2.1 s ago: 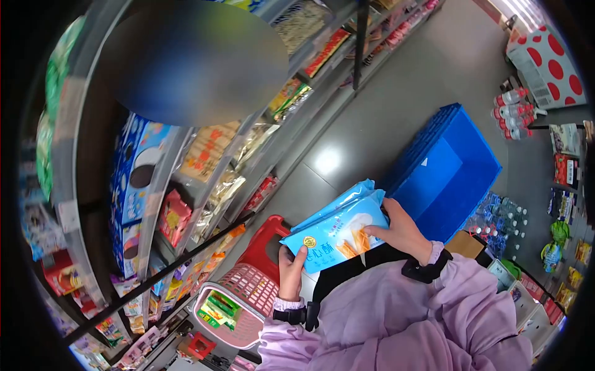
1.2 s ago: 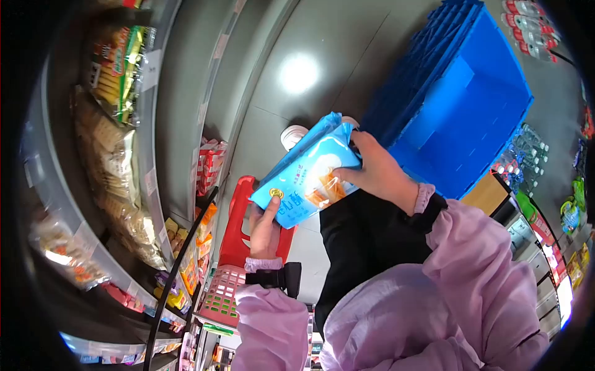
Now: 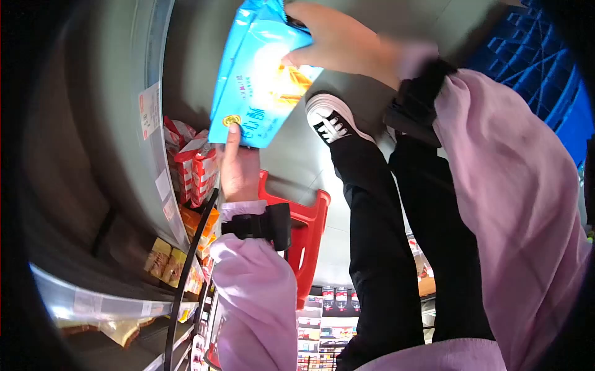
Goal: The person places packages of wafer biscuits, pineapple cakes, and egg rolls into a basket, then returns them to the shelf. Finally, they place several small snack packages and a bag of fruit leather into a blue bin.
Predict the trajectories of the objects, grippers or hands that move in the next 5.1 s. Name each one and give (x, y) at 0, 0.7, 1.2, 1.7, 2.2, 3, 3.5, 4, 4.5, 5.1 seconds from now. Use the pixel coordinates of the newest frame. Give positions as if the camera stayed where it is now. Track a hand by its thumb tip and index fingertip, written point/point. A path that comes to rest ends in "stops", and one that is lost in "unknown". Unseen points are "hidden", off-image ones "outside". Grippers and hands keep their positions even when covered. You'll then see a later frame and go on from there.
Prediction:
blue wafer biscuit packs: (260, 74) (208, 65) (214, 60) (220, 45) (228, 27) (234, 32) stops
left hand: (229, 126)/(223, 113) (171, 126)/(183, 103) (181, 106)/(189, 96) unknown
right hand: (281, 56)/(273, 14) (229, 30)/(216, 20) (239, 25)/(230, 14) unknown

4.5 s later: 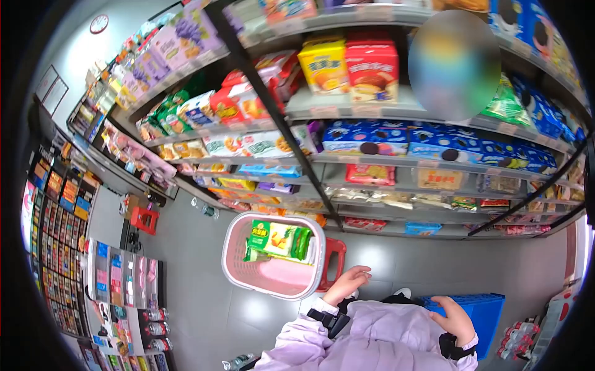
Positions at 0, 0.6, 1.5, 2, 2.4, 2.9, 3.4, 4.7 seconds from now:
green pineapple cake pack: (274, 238) (274, 238) (274, 236) (273, 244) (311, 262) (404, 279) (469, 286) (482, 256)
left hand: (364, 278)/(368, 270) (256, 267)/(260, 262) (254, 235)/(255, 236) (252, 250)/(252, 253) (281, 271)/(281, 267) (376, 283)/(378, 269) (459, 288)/(459, 276) (471, 253)/(470, 249)
right hand: (431, 316)/(434, 300) (317, 296)/(318, 283) (282, 252)/(284, 243) (289, 259)/(295, 248) (340, 273)/(346, 262) (431, 296)/(437, 286) (487, 304)/(491, 297) (496, 267)/(500, 263)

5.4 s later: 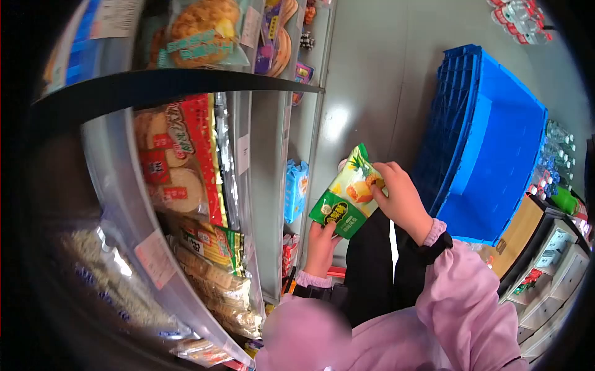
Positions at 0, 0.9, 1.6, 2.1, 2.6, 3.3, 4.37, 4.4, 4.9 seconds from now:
green pineapple cake pack: (349, 192) (289, 142) (265, 120) (264, 116) (263, 123) (264, 119) (265, 158) (265, 158) hidden
left hand: (333, 223)/(331, 211) (289, 210)/(277, 195) (260, 179)/(246, 167) (265, 165)/(249, 154) (252, 177)/(248, 165) (250, 166)/(243, 158) (371, 308)/(371, 298) (370, 315)/(370, 305) outside
right hand: (376, 188)/(376, 167) (306, 158)/(298, 134) (269, 128)/(257, 106) (275, 115)/(268, 108) (266, 122)/(258, 109) (275, 129)/(260, 111) (432, 289)/(429, 282) (435, 297)/(432, 289) outside

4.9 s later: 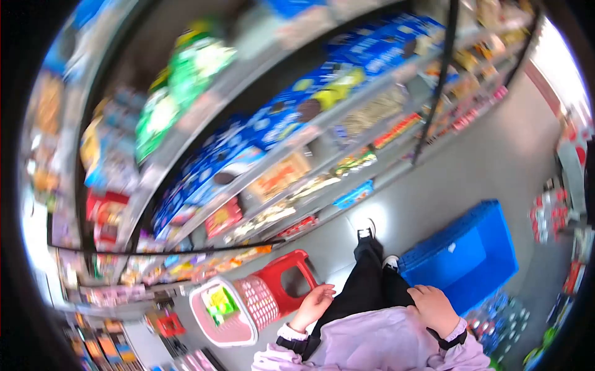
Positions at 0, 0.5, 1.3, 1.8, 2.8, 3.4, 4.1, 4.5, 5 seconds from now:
green pineapple cake pack: hidden (189, 326) (185, 327) (196, 322) (158, 336) (149, 333) (184, 350) (230, 347) (388, 348)
left hand: (330, 297)/(333, 287) (290, 306)/(291, 294) (211, 328)/(209, 325) (217, 322)/(214, 322) (194, 341)/(190, 338) (193, 348)/(187, 341) (201, 340)/(203, 330) (232, 327)/(237, 321) (330, 312)/(336, 295)
right hand: (412, 307)/(413, 292) (369, 324)/(362, 307) (222, 346)/(217, 336) (228, 354)/(226, 347) (185, 339)/(193, 331) (186, 327)/(192, 319) (225, 343)/(230, 330) (282, 335)/(287, 318) (419, 311)/(413, 291)

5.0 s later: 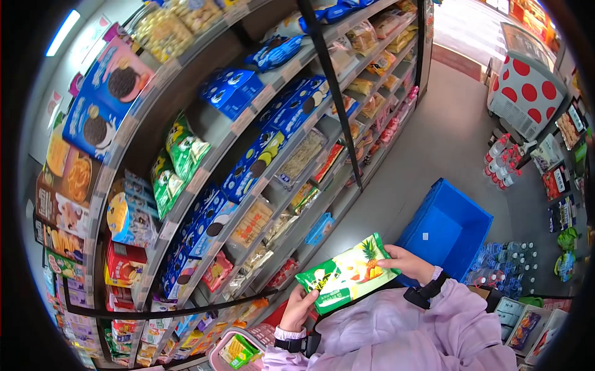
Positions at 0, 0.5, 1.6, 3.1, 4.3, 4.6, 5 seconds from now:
green pineapple cake pack: (347, 274) (364, 244) (342, 198) (338, 181) stops
left hand: (316, 291)/(316, 281) (340, 261)/(336, 250) (332, 213)/(328, 206) (331, 189)/(328, 189) (333, 249)/(335, 247) (315, 269)/(318, 265) (285, 314)/(286, 309)
right hand: (378, 263)/(370, 256) (399, 228)/(398, 215) (357, 186)/(361, 184) (347, 175)/(353, 166) (375, 241)/(374, 235) (369, 258)/(364, 248) (357, 284)/(350, 272)

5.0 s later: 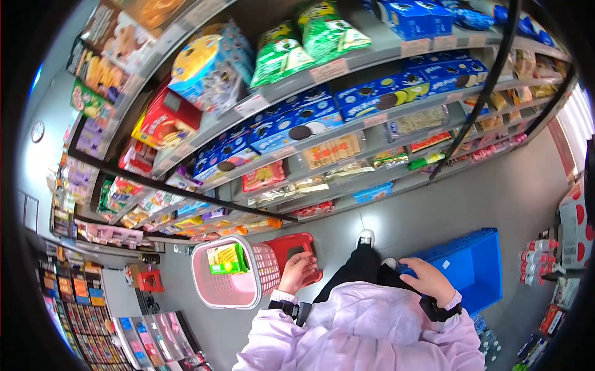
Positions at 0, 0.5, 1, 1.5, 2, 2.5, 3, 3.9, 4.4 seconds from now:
green and yellow egg roll packs: (228, 259) (228, 259) (228, 259) (225, 259) (231, 258) (207, 278) (206, 283) (388, 243) (394, 220)
left hand: (307, 259)/(311, 254) (280, 268)/(284, 262) (216, 284)/(218, 279) (203, 266)/(207, 265) (210, 260)/(217, 258) (193, 285)/(197, 282) (191, 292)/(195, 286) (358, 246)/(359, 240) (369, 228)/(367, 220)
right hand: (404, 278)/(404, 261) (367, 289)/(368, 272) (244, 293)/(244, 279) (227, 265)/(241, 259) (232, 263)/(242, 256) (209, 285)/(214, 272) (210, 300)/(217, 285) (414, 259)/(424, 243) (417, 230)/(423, 215)

